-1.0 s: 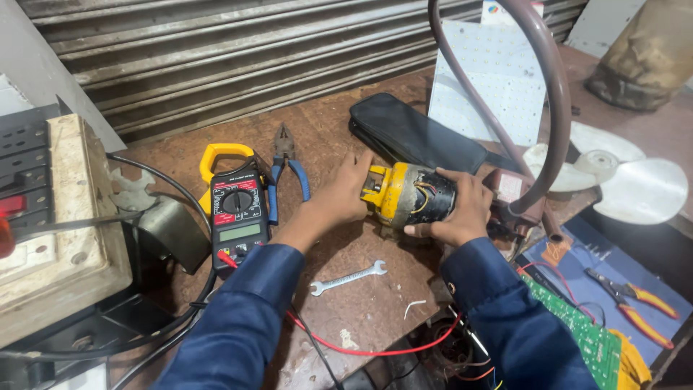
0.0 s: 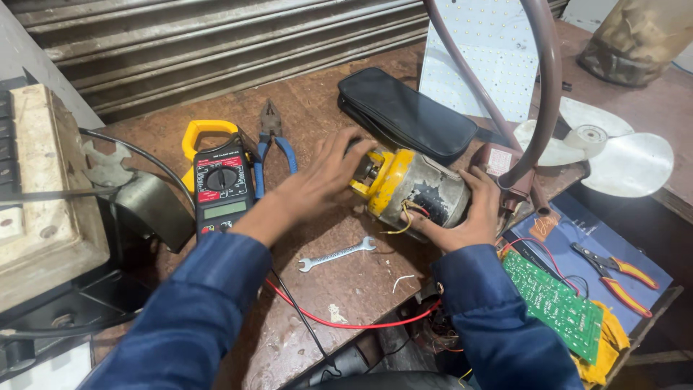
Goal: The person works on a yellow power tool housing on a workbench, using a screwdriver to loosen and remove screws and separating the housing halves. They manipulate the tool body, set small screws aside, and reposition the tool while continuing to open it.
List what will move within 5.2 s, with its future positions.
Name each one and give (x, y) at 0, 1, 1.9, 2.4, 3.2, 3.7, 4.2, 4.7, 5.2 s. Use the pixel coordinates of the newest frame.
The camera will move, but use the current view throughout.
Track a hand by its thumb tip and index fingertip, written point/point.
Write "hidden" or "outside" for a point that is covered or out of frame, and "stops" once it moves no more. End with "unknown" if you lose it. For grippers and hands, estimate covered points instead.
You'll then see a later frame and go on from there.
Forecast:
yellow and black motor housing: (412, 192) (402, 195) (400, 191) (398, 185) stops
silver open-end wrench: (337, 255) (337, 255) (345, 253) (342, 233) (322, 222) (307, 127) (285, 91) (318, 112) (306, 53)
left hand: (344, 192)/(373, 142) (352, 203)/(367, 149) (321, 275)/(326, 256) (338, 268)/(326, 240) (333, 251)/(324, 248) (324, 171)/(314, 168) (323, 145)/(328, 145) (339, 163)/(332, 160) (329, 112)/(325, 119)
right hand: (410, 217)/(463, 173) (431, 183)/(445, 170) (438, 195)/(435, 158) (411, 226)/(431, 151) (411, 224)/(430, 150) (410, 223)/(428, 151) (413, 225)/(432, 151) stops

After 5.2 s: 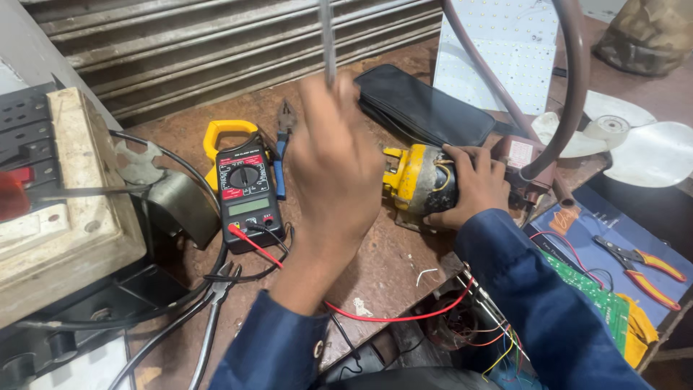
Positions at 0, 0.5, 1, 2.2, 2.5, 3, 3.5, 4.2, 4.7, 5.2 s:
silver open-end wrench: (328, 49) (360, 131) (375, 212) (368, 236) (368, 236) (368, 236) (368, 236) (368, 236) (368, 236) (376, 237)
left hand: (348, 108)/(343, 116) (356, 162)/(348, 173) (356, 195)/(346, 214) (377, 204)/(373, 134) (372, 198)/(372, 143) (372, 200)/(357, 152) (368, 196)/(358, 151) (371, 200)/(360, 154) (369, 214)/(345, 156) (348, 273)/(356, 248)
right hand: (430, 223)/(448, 147) (430, 219)/(448, 143) (429, 220)/(447, 144) (427, 224)/(444, 148) (423, 224)/(446, 147) (421, 227)/(442, 151) (419, 228)/(440, 153) (422, 226)/(445, 155) (421, 225)/(440, 149) (415, 223)/(448, 151)

